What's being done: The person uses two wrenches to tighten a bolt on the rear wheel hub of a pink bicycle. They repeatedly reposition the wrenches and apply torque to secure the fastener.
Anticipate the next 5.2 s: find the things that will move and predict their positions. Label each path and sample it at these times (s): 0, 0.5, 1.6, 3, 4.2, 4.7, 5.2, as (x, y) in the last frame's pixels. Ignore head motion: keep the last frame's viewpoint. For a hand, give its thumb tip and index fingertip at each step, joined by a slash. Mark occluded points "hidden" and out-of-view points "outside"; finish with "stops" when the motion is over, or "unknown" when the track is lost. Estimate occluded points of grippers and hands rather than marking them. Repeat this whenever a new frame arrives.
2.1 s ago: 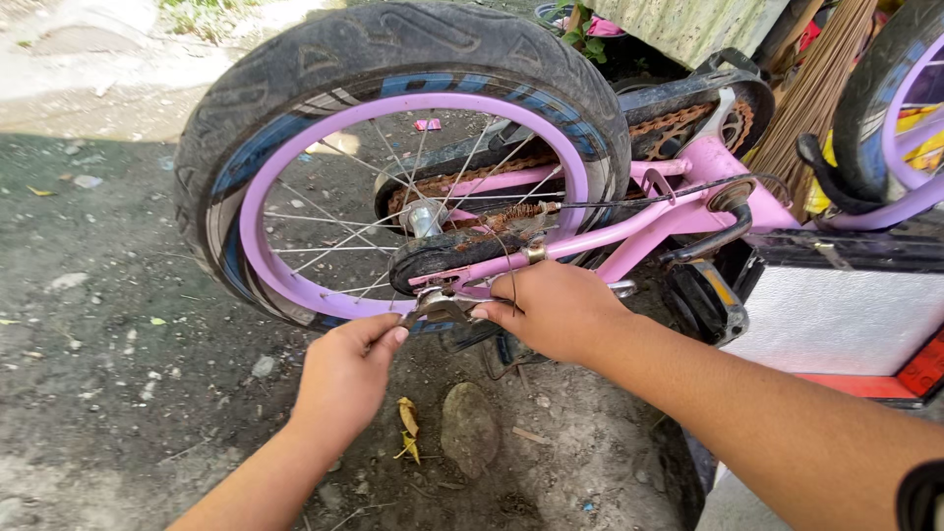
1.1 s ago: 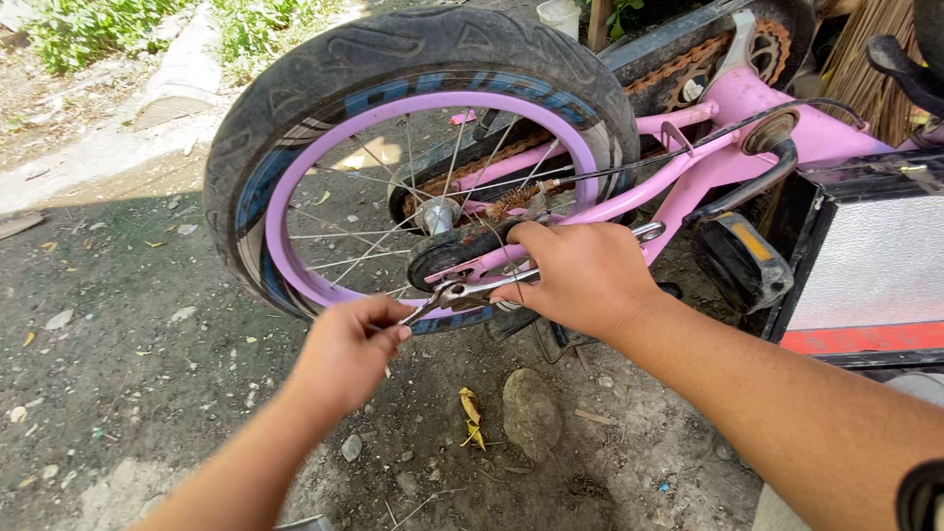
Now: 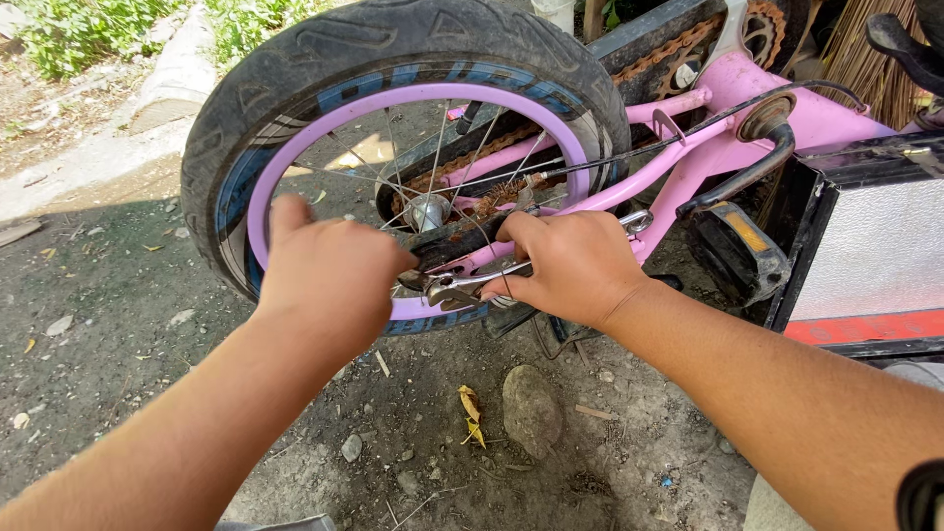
silver open-end wrench: (398, 276) (358, 289) (360, 300) (335, 271) (378, 309) (339, 274) (377, 289)
left hand: (358, 290)/(390, 290) (357, 296)/(361, 284) (357, 317)/(349, 320) (333, 280)/(348, 263) (391, 318)/(401, 314) (322, 282)/(333, 279) (372, 299)/(393, 290)
right hand: (487, 298)/(515, 244) (484, 296)/(508, 243) stops

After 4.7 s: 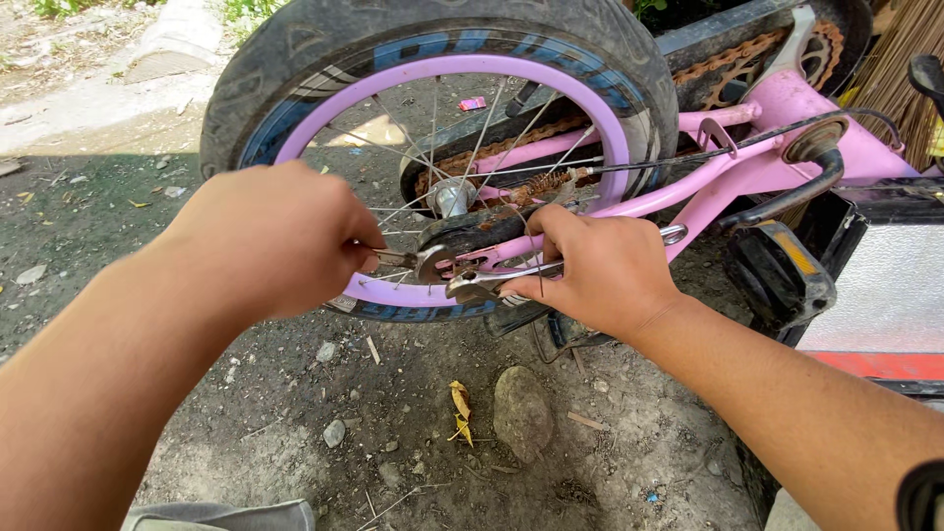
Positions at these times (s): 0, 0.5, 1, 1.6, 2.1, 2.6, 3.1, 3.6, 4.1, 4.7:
silver open-end wrench: (369, 255) (400, 276) (385, 280) (373, 260) (375, 248) (355, 233) (361, 250) (395, 315) (351, 253) (391, 302)
left hand: (351, 262)/(361, 260) (395, 285)/(416, 278) (376, 296)/(387, 278) (369, 266)/(358, 266) (342, 236)/(341, 233) (299, 176)/(294, 195) (326, 199)/(305, 214) (367, 311)/(380, 312) (316, 204)/(285, 217) (344, 293)/(359, 300)

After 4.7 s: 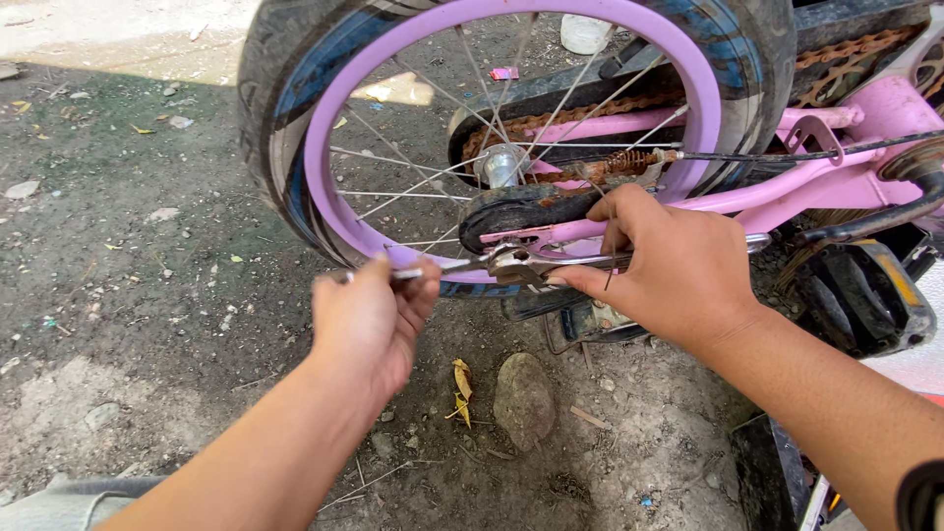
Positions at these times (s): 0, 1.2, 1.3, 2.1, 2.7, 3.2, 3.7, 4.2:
silver open-end wrench: (428, 271) (447, 263) (450, 280) (457, 210) (429, 225) (451, 213) (447, 276) (479, 206)
silver locking pliers: (624, 261) (644, 257) (642, 257) (623, 261) stops
left hand: (380, 254)/(394, 265) (412, 251)/(386, 262) (429, 254)/(435, 267) (463, 172)/(395, 165) (375, 202)/(362, 211) (451, 170)/(399, 164) (417, 254)/(434, 269) (479, 163)/(422, 155)
right hand: (562, 284)/(605, 222) (582, 281)/(629, 219) (570, 278)/(621, 214) (562, 281)/(608, 222) stops

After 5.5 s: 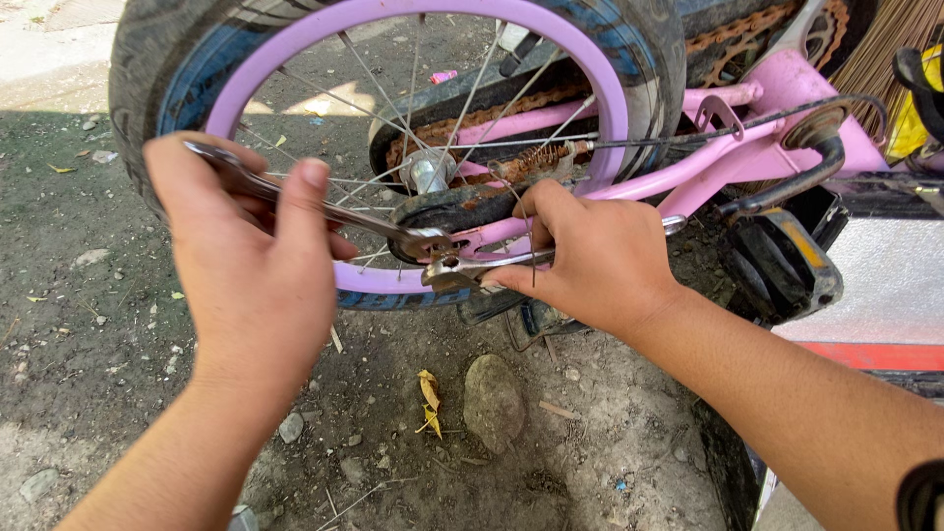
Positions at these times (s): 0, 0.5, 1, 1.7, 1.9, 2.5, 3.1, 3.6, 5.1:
silver open-end wrench: (327, 211) (396, 230) (349, 285) (357, 238) (344, 234) (393, 306) (373, 239) (339, 227) (383, 294)
left hand: (314, 173)/(252, 169) (415, 216)/(350, 187) (307, 281)/(292, 308) (343, 188)/(292, 175) (331, 186)/(281, 178) (367, 290)/(390, 295) (370, 213)/(316, 207) (307, 199)/(263, 191) (362, 275)/(380, 282)

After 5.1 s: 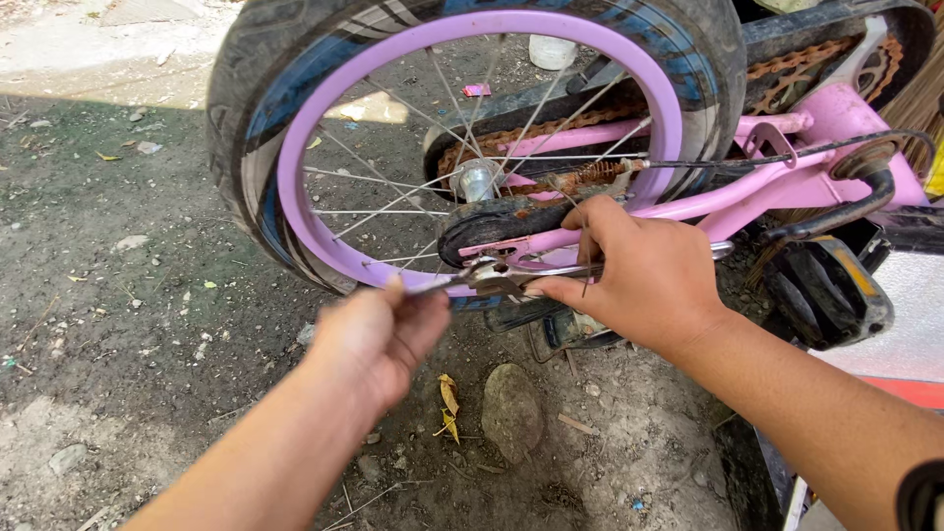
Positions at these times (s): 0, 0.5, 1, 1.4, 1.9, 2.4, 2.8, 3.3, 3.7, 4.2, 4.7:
silver open-end wrench: (420, 292) (438, 231) (396, 245) (411, 225) (426, 286) (410, 239) (434, 291) (396, 204) (404, 246) (391, 234) (429, 224)
left hand: (403, 272)/(417, 280) (447, 208)/(391, 178) (367, 215)/(323, 217) (422, 189)/(361, 169) (404, 269)/(416, 276) (413, 210)/(356, 198) (414, 274)/(424, 281) (402, 174)/(341, 149) (398, 220)/(348, 208) (380, 202)/(321, 184) (454, 224)/(390, 168)

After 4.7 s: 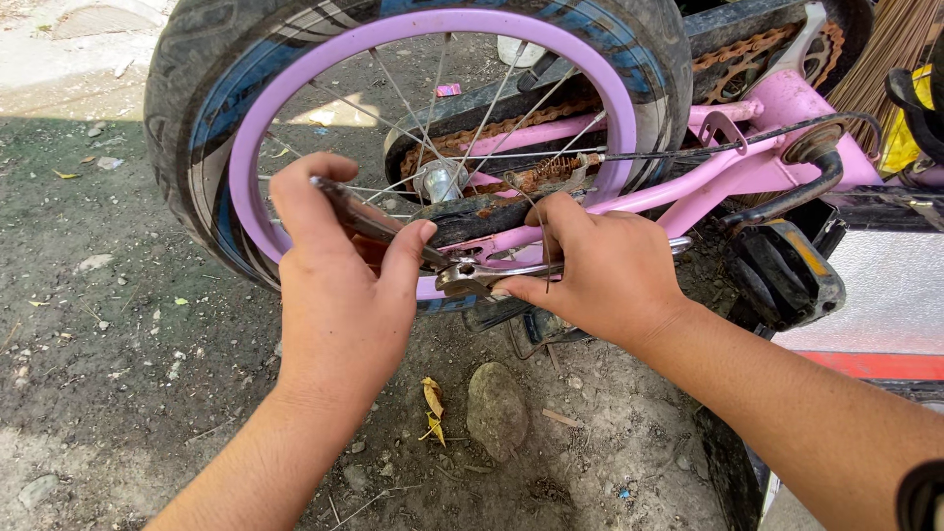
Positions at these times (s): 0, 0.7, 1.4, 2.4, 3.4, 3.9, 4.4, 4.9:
silver open-end wrench: (389, 232) (351, 226) (408, 294) (371, 268) (405, 287) (369, 210) (400, 284) (412, 204)
left hand: (416, 231)/(345, 178) (355, 197)/(290, 173) (392, 267)/(407, 275) (364, 255)/(341, 265) (380, 271)/(368, 278) (382, 197)/(307, 138) (380, 258)/(383, 269) (436, 202)/(384, 137)

